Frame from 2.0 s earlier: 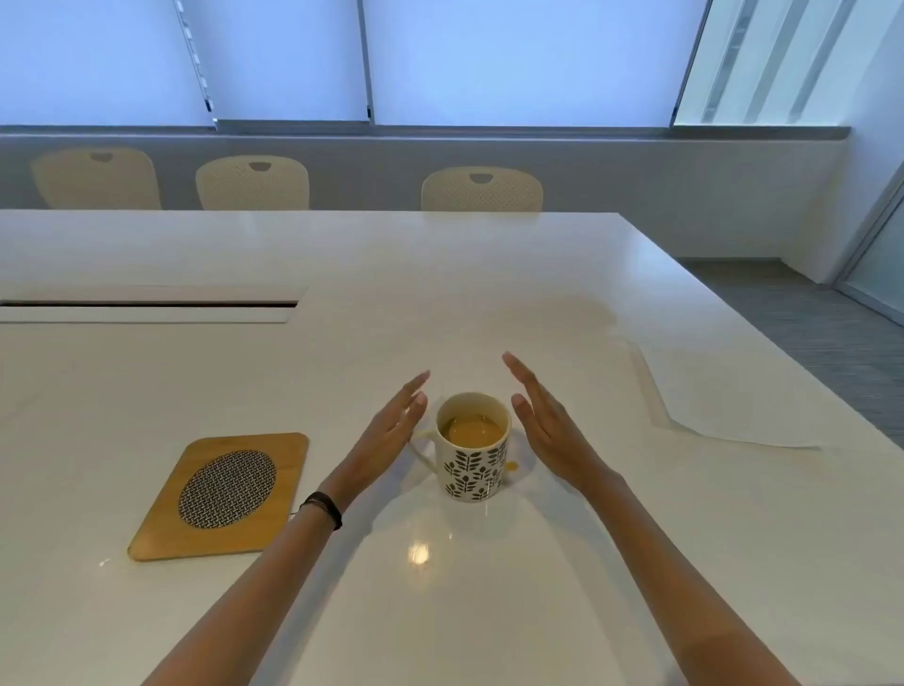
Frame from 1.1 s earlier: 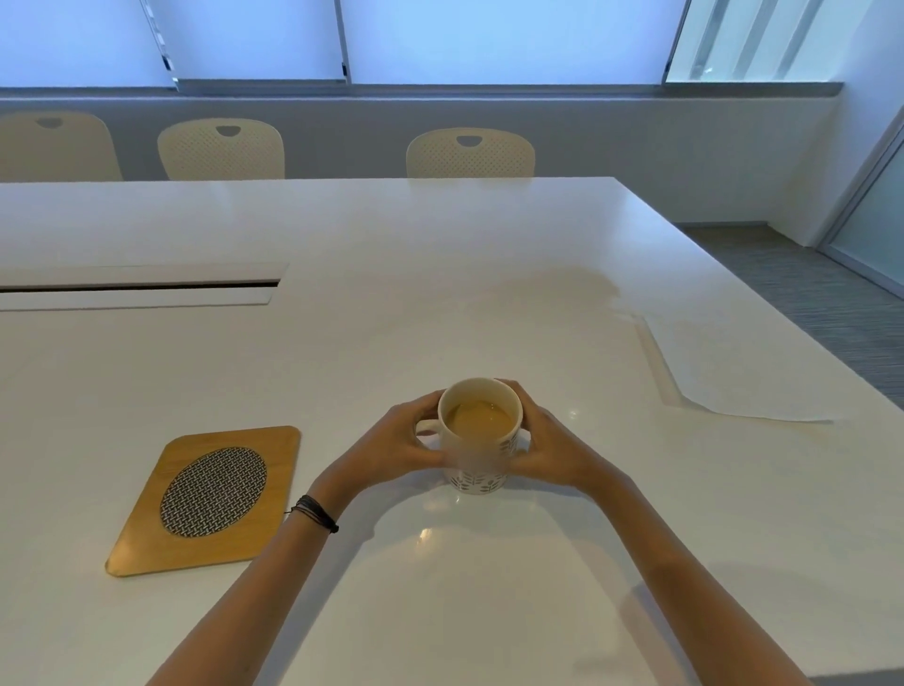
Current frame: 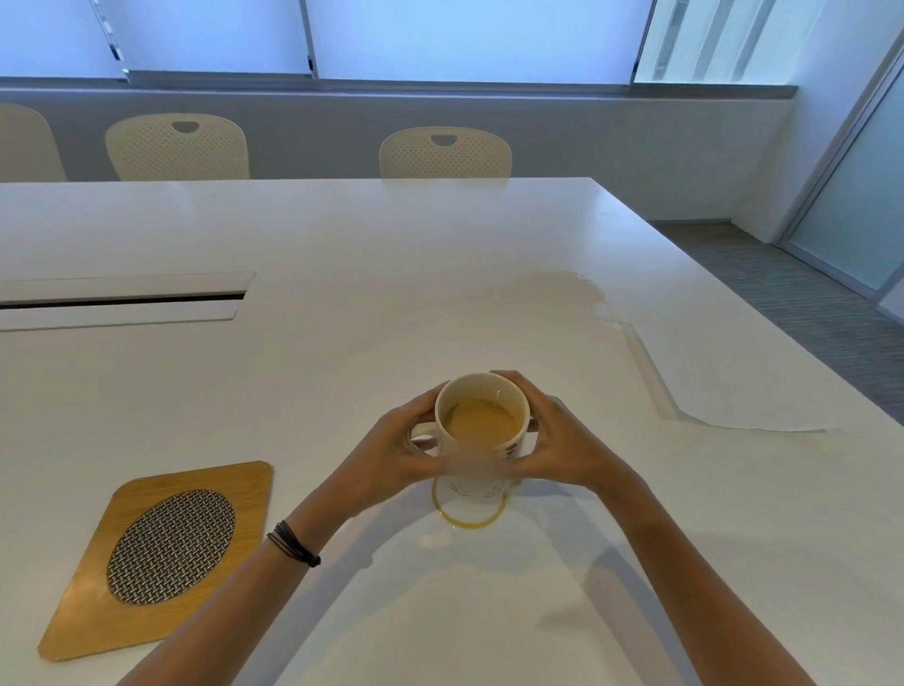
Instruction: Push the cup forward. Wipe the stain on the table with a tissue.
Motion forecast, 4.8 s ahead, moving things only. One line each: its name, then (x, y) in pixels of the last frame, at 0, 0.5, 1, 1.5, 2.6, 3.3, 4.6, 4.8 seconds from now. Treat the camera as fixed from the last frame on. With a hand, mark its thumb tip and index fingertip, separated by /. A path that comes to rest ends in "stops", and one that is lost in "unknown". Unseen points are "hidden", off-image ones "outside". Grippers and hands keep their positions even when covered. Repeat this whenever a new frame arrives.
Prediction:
white mug with black leaf pattern: (482, 436) (538, 375) (575, 331) (591, 313) stops
white paper tissue: (727, 376) (727, 376) (727, 376) (727, 376) (727, 376) (727, 376) (563, 350) (540, 364)
left hand: (473, 464)/(473, 386) (526, 395)/(531, 335) (559, 344)/(562, 304) (572, 329)/(573, 293) (492, 342)/(494, 328) (449, 367)/(452, 349) (518, 356)/(546, 368) (506, 347)/(524, 360)
right hand: (475, 460)/(477, 378) (524, 400)/(526, 334) (561, 350)/(561, 301) (579, 334)/(575, 292) (610, 330)/(621, 291) (647, 375)/(682, 358) (585, 356)/(566, 328) (561, 362)/(541, 334)

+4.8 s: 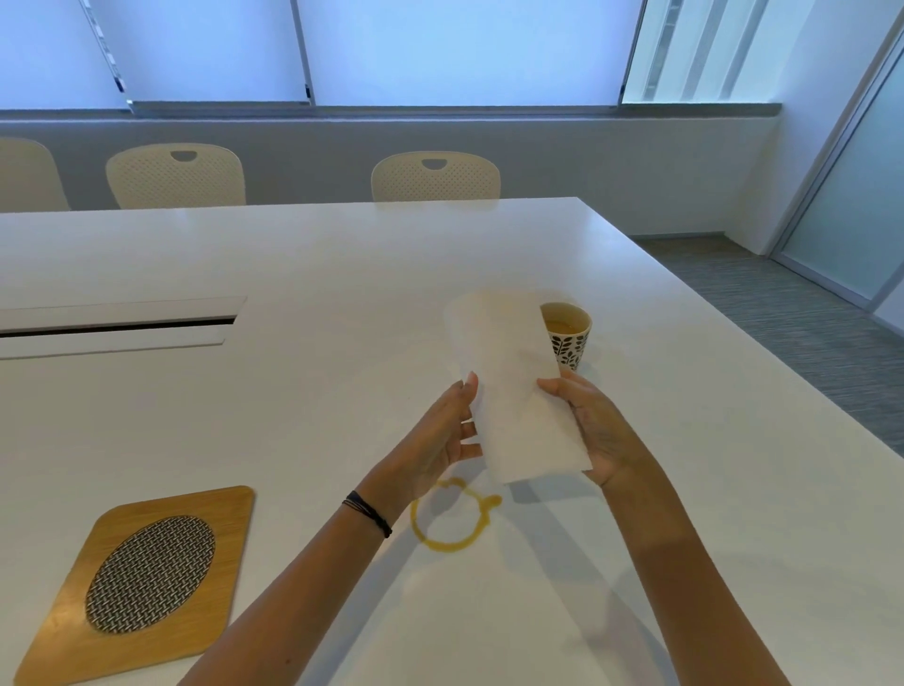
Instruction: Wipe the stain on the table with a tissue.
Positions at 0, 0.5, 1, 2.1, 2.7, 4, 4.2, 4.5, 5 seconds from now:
white paper tissue: (514, 386) (489, 385) (490, 388) (501, 422) (520, 401) (462, 469) (459, 494) (453, 494) (449, 523)
left hand: (479, 370)/(501, 382) (461, 387)/(480, 396) (455, 382)/(479, 398) (446, 358)/(452, 354) (397, 413)/(400, 398) (379, 418)/(384, 393) stops
right hand: (532, 384)/(516, 357) (515, 387)/(518, 370) (502, 364)/(502, 356) (501, 391)/(502, 392) (531, 376)/(533, 372) (451, 507)/(420, 482) (444, 538)/(410, 517) (437, 535)/(404, 513) (440, 566)/(403, 544)

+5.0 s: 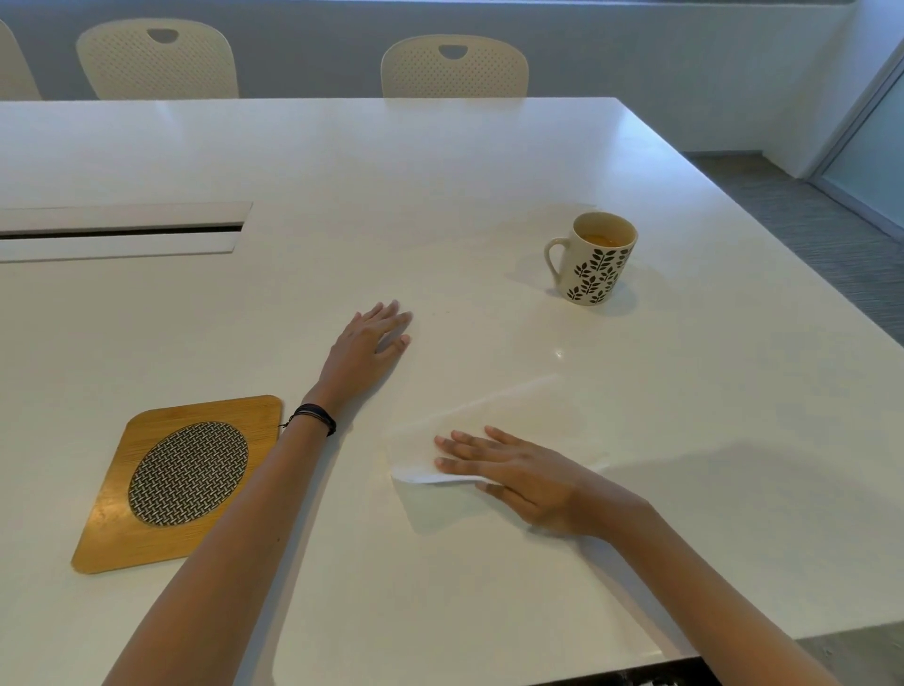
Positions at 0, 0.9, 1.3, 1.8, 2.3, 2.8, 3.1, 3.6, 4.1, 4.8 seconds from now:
white paper tissue: (484, 436) (492, 453) (494, 464) (514, 455) (484, 437) (395, 545) (456, 438) (534, 335) (505, 324) (509, 344)
left hand: (403, 333)/(409, 308) (403, 333)/(408, 310) (404, 333)/(408, 309) (404, 334)/(408, 310) (404, 334)/(409, 311) (404, 326)/(411, 309) (400, 322)/(421, 313) (475, 327)/(494, 308) (457, 314)/(473, 296) (434, 315)/(474, 325)
right hand: (476, 475)/(435, 455) (492, 494)/(453, 479) (490, 501)/(455, 495) (542, 448)/(531, 480) (516, 430)/(485, 448) (430, 537)/(395, 548) (487, 413)/(429, 411) (575, 299)/(543, 289) (535, 328)/(525, 305) (566, 303)/(542, 286)

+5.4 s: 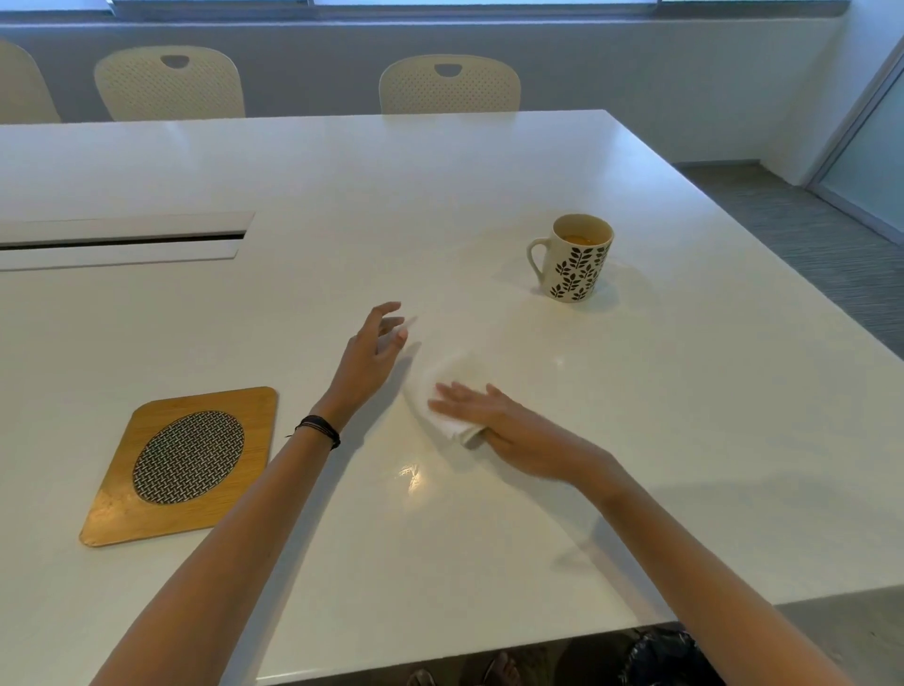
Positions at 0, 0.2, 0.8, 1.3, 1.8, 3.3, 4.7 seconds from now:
white mug with black leaf pattern: (576, 257) (576, 257) (576, 257) (576, 257) (576, 257) (591, 212) (597, 216)
white paper tissue: (452, 400) (434, 434) (479, 469) (551, 369) (607, 340) (577, 293) (592, 287)
left hand: (404, 329)/(403, 307) (408, 327)/(409, 307) (420, 309)/(427, 297) (500, 268)/(503, 253) (542, 235)/(538, 255) (543, 194)/(553, 212) (549, 199)/(562, 217)
right hand: (477, 421)/(434, 394) (479, 449)/(424, 436) (513, 460)/(473, 465) (571, 357)/(555, 331) (630, 333)/(617, 313) (602, 296)/(595, 280) (605, 285)/(599, 265)

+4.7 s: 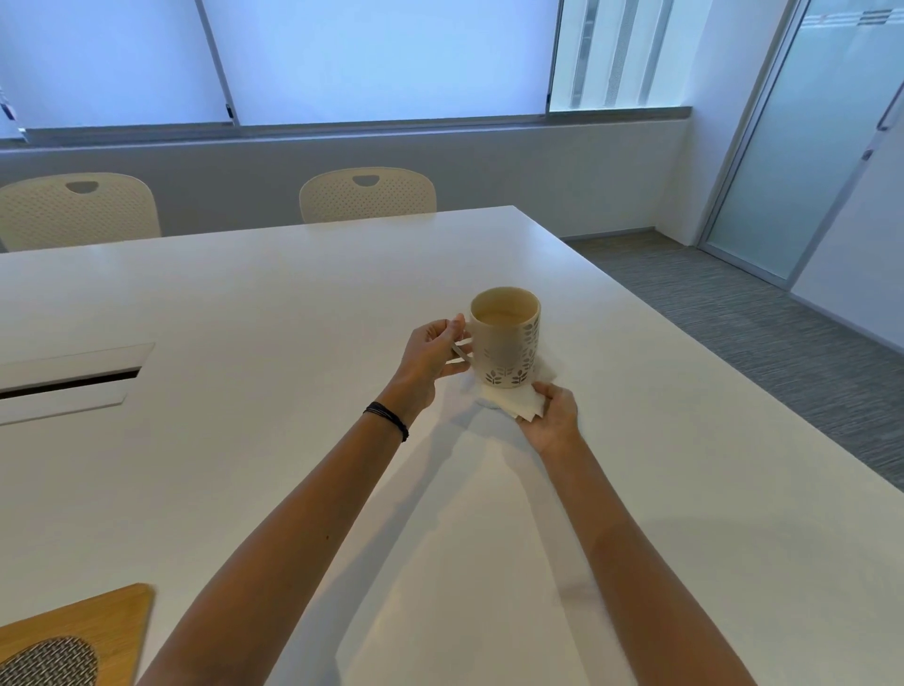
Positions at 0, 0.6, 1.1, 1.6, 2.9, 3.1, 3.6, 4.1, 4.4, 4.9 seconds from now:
white mug with black leaf pattern: (504, 337) (481, 326) (454, 330) (449, 329) (484, 347) (492, 351) stops
white paper tissue: (518, 392) (565, 364) (560, 368) (506, 374) (451, 434) (451, 445) (449, 466) (452, 508) (450, 434) (422, 470)
left hand: (459, 316)/(475, 332) (437, 308)/(450, 322) (410, 314)/(425, 326) (406, 315)/(421, 328) (448, 330)/(461, 345) (456, 336)/(468, 351) (459, 336)/(469, 350) (419, 380)/(429, 368) (420, 411)/(451, 429) (407, 467)/(414, 500)
right hand: (530, 390)/(521, 368) (584, 382)/(577, 361) (563, 374)/(575, 360) (504, 384)/(512, 367) (469, 442)/(443, 428) (471, 452)/(443, 440) (474, 467)/(443, 463) (477, 491)/(446, 489) (472, 414)/(452, 406) (434, 451)/(426, 431)

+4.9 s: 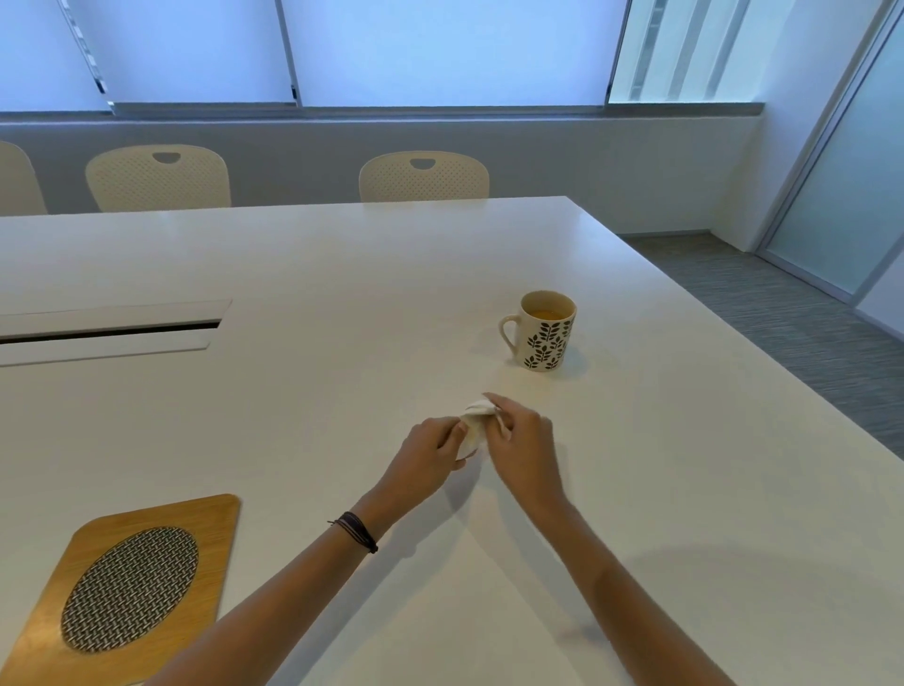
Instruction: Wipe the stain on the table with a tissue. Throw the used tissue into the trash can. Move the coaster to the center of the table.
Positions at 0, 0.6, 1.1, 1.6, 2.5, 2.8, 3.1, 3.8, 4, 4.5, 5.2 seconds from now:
white paper tissue: (476, 426) (467, 419) (547, 372) (528, 400) (823, 566) outside outside outside outside outside hidden
left hand: (461, 422)/(465, 453) (463, 446)/(479, 440) (463, 461)/(458, 413) (420, 461)/(429, 436) (753, 574)/(763, 550) (864, 623)/(869, 564) (877, 618)/(878, 565) (866, 618)/(867, 585) (877, 622)/(876, 594) (720, 533)/(722, 498) (165, 534)/(154, 504)
right hand: (488, 410)/(481, 392) (447, 419)/(467, 388) (542, 382)/(538, 378) (528, 408)/(525, 423) (898, 598)/(893, 572) outside outside outside outside outside/(896, 539) (356, 525)/(336, 494)

